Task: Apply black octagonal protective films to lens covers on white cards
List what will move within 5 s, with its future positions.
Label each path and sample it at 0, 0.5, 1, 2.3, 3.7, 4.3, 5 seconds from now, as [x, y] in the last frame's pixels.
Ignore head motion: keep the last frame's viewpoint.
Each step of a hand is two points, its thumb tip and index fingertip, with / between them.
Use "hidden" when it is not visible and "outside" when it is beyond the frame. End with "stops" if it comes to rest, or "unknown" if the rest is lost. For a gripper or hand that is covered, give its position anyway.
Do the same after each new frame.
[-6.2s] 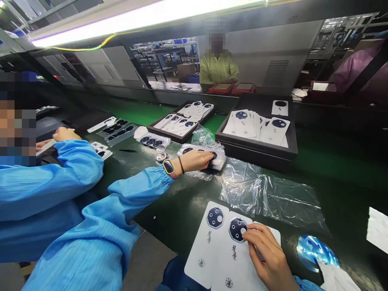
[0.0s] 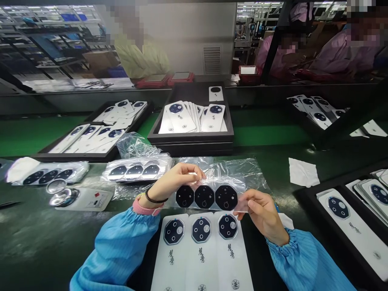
sheet of six black octagonal films: [205, 196] [202, 196] [206, 192] [230, 166] [225, 171] [228, 175] [235, 176]
left hand: [202, 180]/[196, 184] [200, 181]/[198, 182] [203, 176]/[203, 174] [216, 189]/[207, 202] [207, 174]/[202, 165] [209, 177]/[207, 171] [216, 175]/[208, 182]
right hand: [246, 200]/[239, 200] [237, 205]/[231, 201] [231, 205]/[233, 211] [240, 195]/[232, 188] [248, 182]/[243, 170] [247, 180]/[248, 171] [254, 181]/[254, 175]

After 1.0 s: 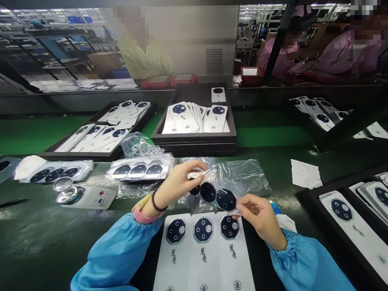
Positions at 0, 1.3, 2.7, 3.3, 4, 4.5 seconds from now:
sheet of six black octagonal films: [209, 192] [232, 167] [228, 171] [230, 175] [237, 177] [238, 176]
left hand: [205, 176]/[206, 174] [219, 189]/[210, 202] [210, 174]/[205, 165] [211, 177]/[209, 172] [218, 176]/[210, 182] [214, 177]/[211, 178]
right hand: [234, 205]/[235, 211] [242, 196]/[234, 189] [251, 183]/[246, 171] [249, 181]/[250, 172] [256, 182]/[256, 176] [260, 181]/[262, 178]

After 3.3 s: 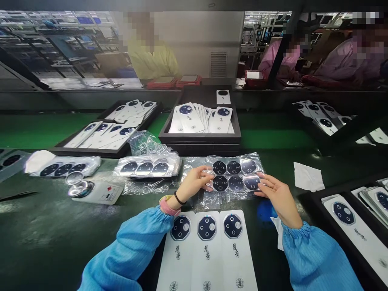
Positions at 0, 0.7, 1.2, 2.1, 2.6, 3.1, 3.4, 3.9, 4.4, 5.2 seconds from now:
sheet of six black octagonal films: [235, 175] [241, 177] stops
clear plastic liner: hidden hidden hidden hidden hidden hidden hidden hidden [254, 181] [238, 171]
left hand: [216, 176]/[213, 171] [222, 176]/[215, 181] [218, 176]/[215, 178] [236, 185]/[239, 171] [259, 189]/[260, 192] [263, 190]/[261, 195] [260, 188]/[263, 195] [257, 185]/[259, 191] [247, 176]/[244, 178] [231, 163]/[228, 167]
right hand: [253, 181]/[253, 173] [260, 182]/[260, 177] [263, 182]/[265, 179] [269, 195]/[270, 189] [269, 193]/[271, 186] [270, 195]/[271, 186] [270, 194]/[272, 186] [273, 196]/[272, 192] [277, 199]/[270, 198] [271, 188]/[266, 187]

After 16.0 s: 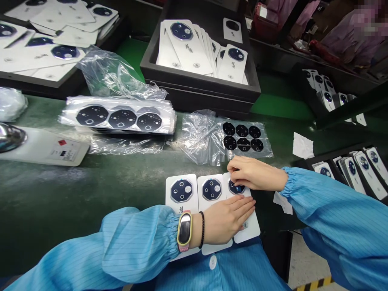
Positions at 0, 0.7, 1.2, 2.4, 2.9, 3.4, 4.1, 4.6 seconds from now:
blue octagonal peel-off film: [236, 185] [239, 159] [264, 169] [259, 168] stops
blue octagonal peel-off film: [212, 189] [212, 189] [212, 189] [212, 189] [212, 189] [212, 189] [211, 188] [223, 199]
left hand: [247, 225]/[254, 207] [247, 225]/[255, 208] [247, 225]/[259, 214] [230, 234]/[242, 219] stops
right hand: [233, 180]/[236, 184] [242, 156]/[245, 160] [269, 173]/[261, 177] [215, 176]/[215, 181] [214, 173]/[214, 178] [215, 172]/[213, 180] [220, 183]/[214, 191] [229, 207]/[230, 218]

